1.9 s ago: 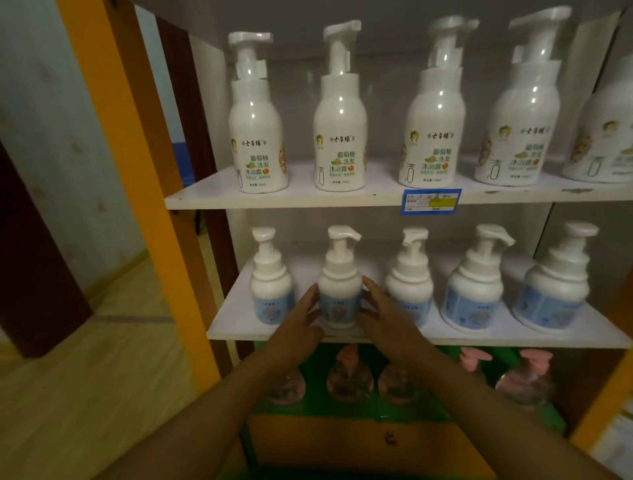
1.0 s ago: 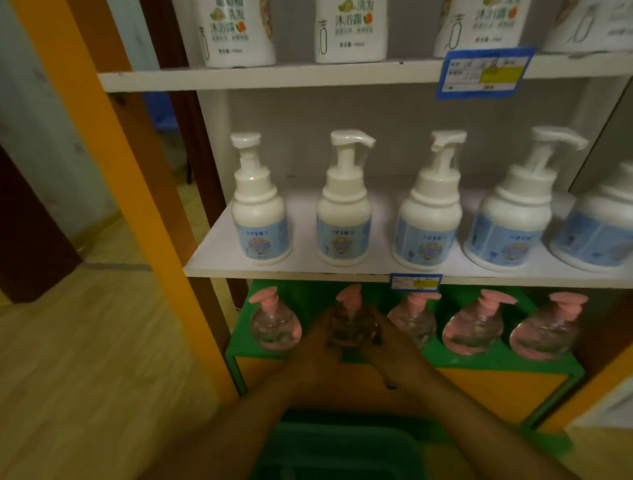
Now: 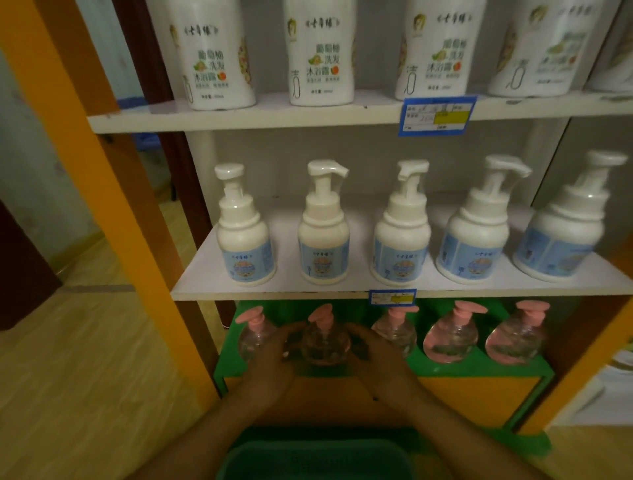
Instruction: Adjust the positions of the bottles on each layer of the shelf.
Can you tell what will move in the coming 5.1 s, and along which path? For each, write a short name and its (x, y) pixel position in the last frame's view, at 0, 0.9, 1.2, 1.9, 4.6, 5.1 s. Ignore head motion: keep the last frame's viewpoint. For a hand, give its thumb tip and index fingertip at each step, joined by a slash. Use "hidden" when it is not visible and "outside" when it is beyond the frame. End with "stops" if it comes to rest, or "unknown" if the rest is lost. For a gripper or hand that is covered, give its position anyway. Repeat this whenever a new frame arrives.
tall white pump bottle with fruit label: (438, 42) (438, 42) (419, 49) (404, 60) stops
left hand: (305, 356)/(312, 327) (395, 59)/(416, 6) (431, 102)/(443, 35) (422, 80)/(437, 12) (387, 356)/(383, 316) (426, 203)/(463, 198)
right hand: (340, 348)/(331, 328) (522, 12)/outside (462, 89)/(452, 46) (540, 41)/outside (418, 348)/(413, 322) (552, 185)/(540, 174)

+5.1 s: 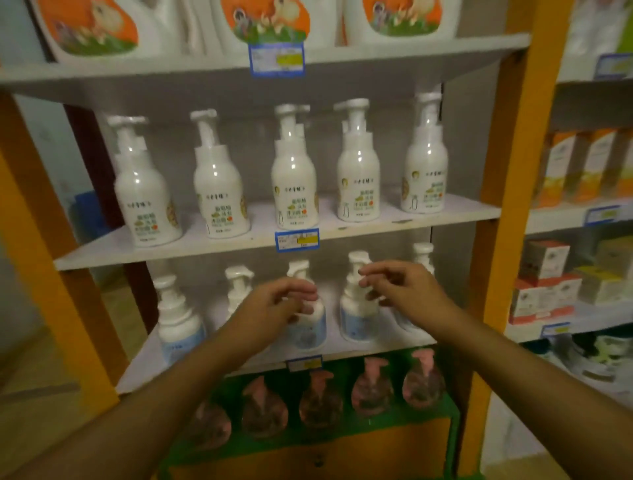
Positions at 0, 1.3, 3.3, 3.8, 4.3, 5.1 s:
tall white pump bottle with fruit label: (425, 168) (425, 168) (425, 168) (425, 168) (425, 168) (413, 178)
left hand: (297, 297)/(316, 293) (356, 258)/(370, 221) unknown
right hand: (371, 278)/(359, 273) (405, 229)/(397, 212) (377, 399)/(376, 377) (378, 403)/(375, 381) (400, 374)/(392, 367) (433, 209)/(439, 172)

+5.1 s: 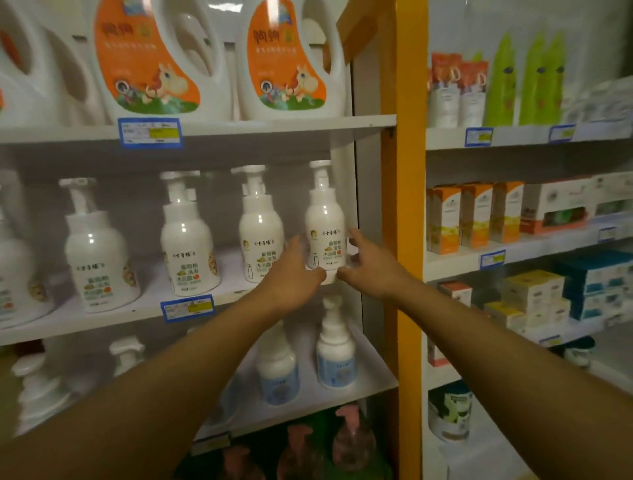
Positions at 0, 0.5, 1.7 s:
left hand: (329, 267)/(321, 236) (329, 277)/(322, 243) (331, 408)/(324, 357)
right hand: (331, 267)/(337, 230) (335, 271)/(337, 237) (355, 384)/(350, 347)

